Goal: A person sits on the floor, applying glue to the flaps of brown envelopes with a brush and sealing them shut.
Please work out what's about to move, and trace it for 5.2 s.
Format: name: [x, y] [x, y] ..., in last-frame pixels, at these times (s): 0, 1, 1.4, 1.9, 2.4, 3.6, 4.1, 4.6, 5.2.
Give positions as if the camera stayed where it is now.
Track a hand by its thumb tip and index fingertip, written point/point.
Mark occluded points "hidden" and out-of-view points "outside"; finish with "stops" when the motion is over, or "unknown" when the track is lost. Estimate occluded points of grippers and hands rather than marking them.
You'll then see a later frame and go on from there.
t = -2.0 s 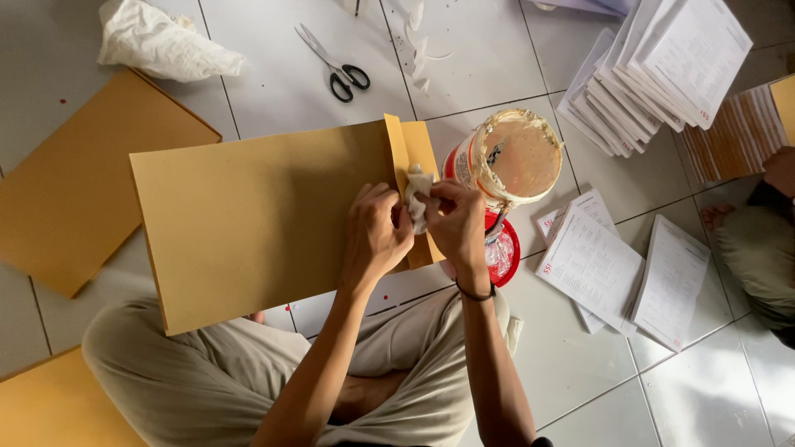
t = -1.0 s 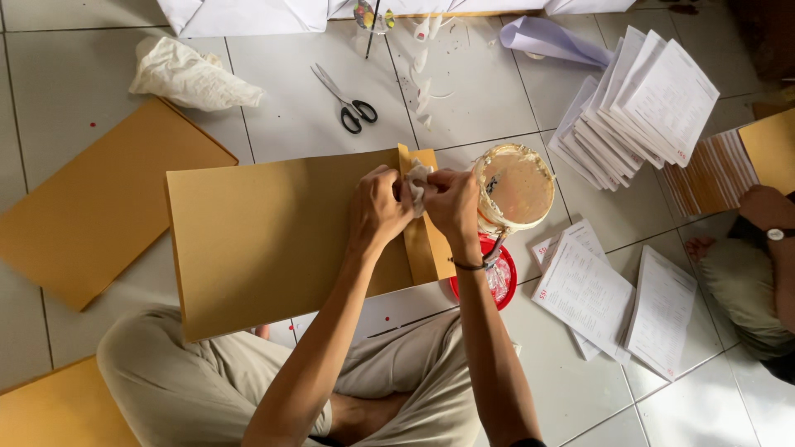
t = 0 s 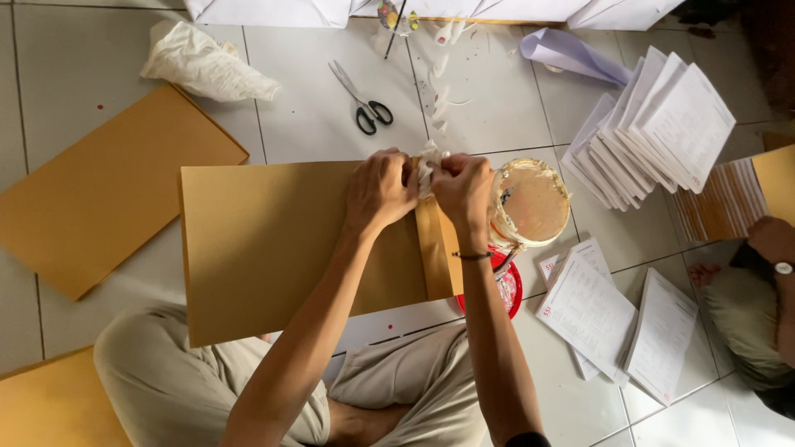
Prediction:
crumpled white wiping cloth: [427, 171] [428, 172] [444, 290] [423, 225] [440, 301] [411, 209] [408, 201] [417, 262] [418, 242]
left hand: [416, 174]/[406, 184] [414, 175]/[404, 185] [414, 177]/[403, 186] [410, 174]/[400, 186] [408, 178]/[399, 165] [399, 152]/[397, 171] [400, 145]/[399, 173] [398, 140]/[399, 166] [390, 133]/[393, 148]
right hand: [428, 167]/[434, 167] [433, 171]/[435, 172] [450, 290]/[455, 292] [428, 222]/[415, 219] [455, 295]/[445, 290] [418, 195]/[407, 194] [415, 182]/[403, 182] [429, 254]/[407, 256] [426, 239]/[411, 238]

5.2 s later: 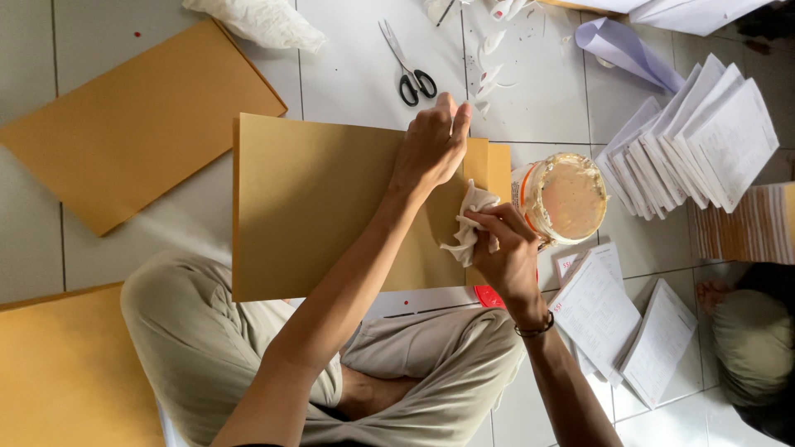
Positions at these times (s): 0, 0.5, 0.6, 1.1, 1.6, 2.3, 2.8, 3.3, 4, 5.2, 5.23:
crumpled white wiping cloth: [471, 223] [482, 155] [484, 141] [475, 217] [471, 177] [467, 146] [472, 227] [471, 133] [488, 139] [475, 225] [472, 217]
left hand: [463, 106]/[458, 123] [472, 99]/[454, 117] [469, 101]/[452, 120] [466, 97]/[455, 112] [465, 100]/[458, 116] [473, 102]/[463, 136] [471, 145]/[472, 137] [471, 103]/[464, 120] [483, 115]/[469, 132] [489, 121]/[469, 143] [488, 120]/[469, 142]
right hand: [479, 222]/[465, 218] [464, 124]/[469, 139] [514, 147]/[497, 129] [473, 232]/[468, 213] [476, 175]/[478, 177] [472, 145]/[471, 150] [475, 230]/[481, 232] [464, 142]/[470, 146] [488, 139]/[490, 144] [467, 224]/[475, 213] [467, 214]/[475, 203]

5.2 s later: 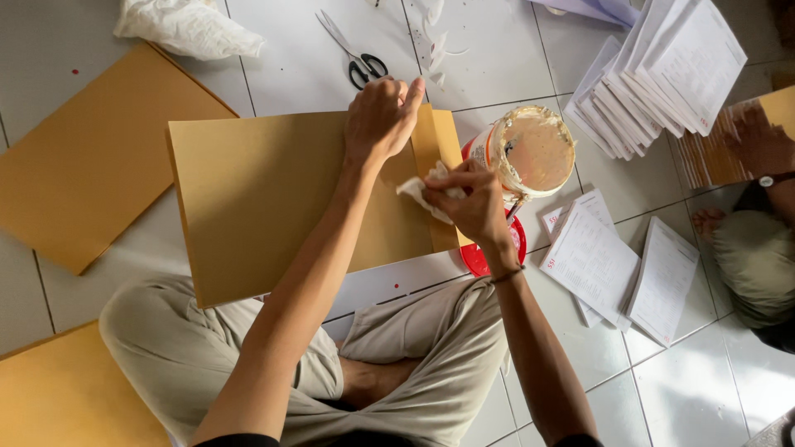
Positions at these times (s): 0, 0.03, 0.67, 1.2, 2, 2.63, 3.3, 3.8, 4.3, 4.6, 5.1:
crumpled white wiping cloth: [430, 191] [425, 184] [429, 123] [447, 204] [431, 143] [448, 208] [456, 224] [422, 138] [443, 191] [447, 276] [420, 274]
brown paper-covered booklet: [311, 199] [310, 199] [316, 204] [319, 198] [323, 209] [313, 202] [314, 195] [319, 195] [316, 200] [316, 200] [329, 202]
left hand: [418, 84]/[409, 112] [417, 83]/[408, 110] [402, 65]/[401, 89] [411, 72]/[396, 114] [428, 90]/[418, 105] [432, 87]/[418, 107] [428, 79]/[418, 104] [405, 64]/[409, 94] [405, 75]/[402, 87] [437, 128]/[417, 96] [461, 208]/[448, 202]
right hand: [422, 193]/[427, 180] [420, 183]/[426, 170] [410, 116]/[415, 111] [442, 197]/[444, 200] [429, 126]/[432, 141] [447, 204]/[450, 207] [457, 228]/[462, 235] [419, 140]/[430, 144] [437, 197]/[450, 203] [451, 272]/[449, 274] [424, 283]/[430, 267]

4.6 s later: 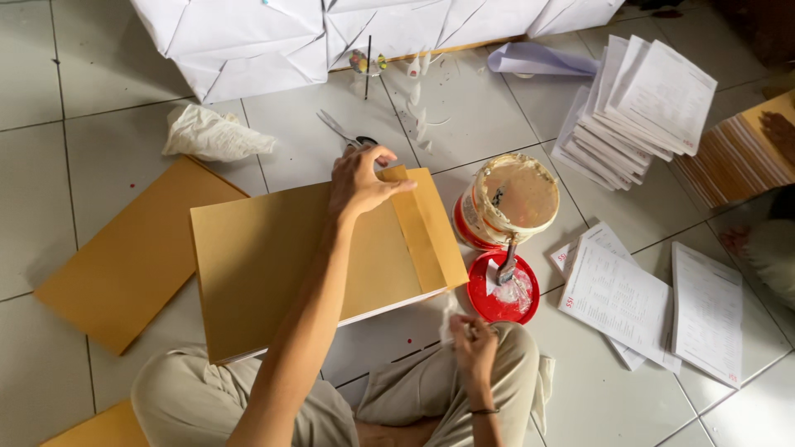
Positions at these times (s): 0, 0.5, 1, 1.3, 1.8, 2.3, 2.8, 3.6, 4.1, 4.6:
crumpled white wiping cloth: [450, 322] [420, 319] [421, 319] [420, 319] [419, 319] hidden hidden [432, 319] stops
brown paper-covered booklet: [316, 261] [326, 263] [330, 281] [315, 291] [302, 291] [319, 398] [322, 431] outside outside outside
left hand: [412, 187]/[393, 164] [438, 250]/[429, 247] [444, 318]/[434, 264] [408, 334]/[421, 300] [324, 322]/[352, 304] [190, 393]/[173, 443] [214, 397]/[198, 315] outside outside outside
right hand: [454, 318]/[454, 321] [432, 333]/[436, 317] [434, 336]/[437, 320] [434, 336]/[436, 319] [429, 339]/[432, 325] [391, 345]/[416, 274] [395, 376]/[401, 389] outside outside outside

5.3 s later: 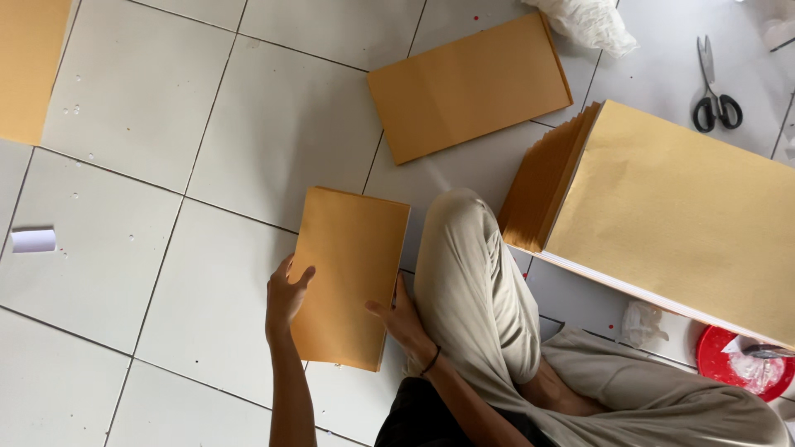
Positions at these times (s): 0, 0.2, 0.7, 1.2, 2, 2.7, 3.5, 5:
brown paper-covered booklet: [348, 277] [350, 278] [346, 275] [366, 276] [403, 284] stops
left hand: [316, 267]/[293, 257] [324, 268]/[297, 254] [411, 217]/[403, 202] [416, 212]/[406, 181] outside outside [573, 260]/[569, 213] [567, 256]/[562, 213]
right hand: [353, 296]/[394, 264] [353, 301]/[394, 259] [367, 308]/[399, 268] [391, 347]/[417, 293] outside outside [767, 338]/outside [764, 333]/outside

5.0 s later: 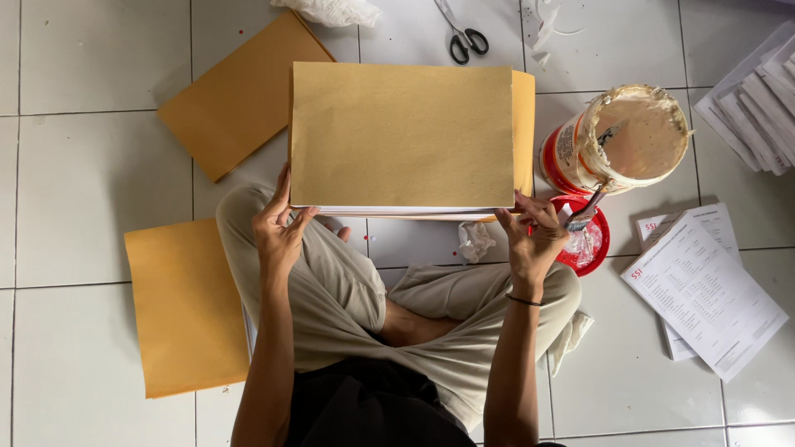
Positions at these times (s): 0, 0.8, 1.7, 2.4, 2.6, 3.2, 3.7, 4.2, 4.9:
brown paper-covered booklet: [402, 137] [400, 138] [385, 142] [381, 142] [384, 142] [385, 144] stops
left hand: [320, 206]/[290, 171] [319, 207]/[292, 172] [504, 88]/[485, 65] [504, 84]/[485, 70] [475, 70]/[462, 37] [332, 216]/[298, 168] [327, 211]/[295, 169] stops
right hand: [495, 209]/[518, 192] [495, 208]/[516, 194] [503, 206]/[524, 197] [505, 207]/[528, 201] [502, 215]/[527, 210] [514, 215]/[529, 207] [512, 209]/[523, 205] stops

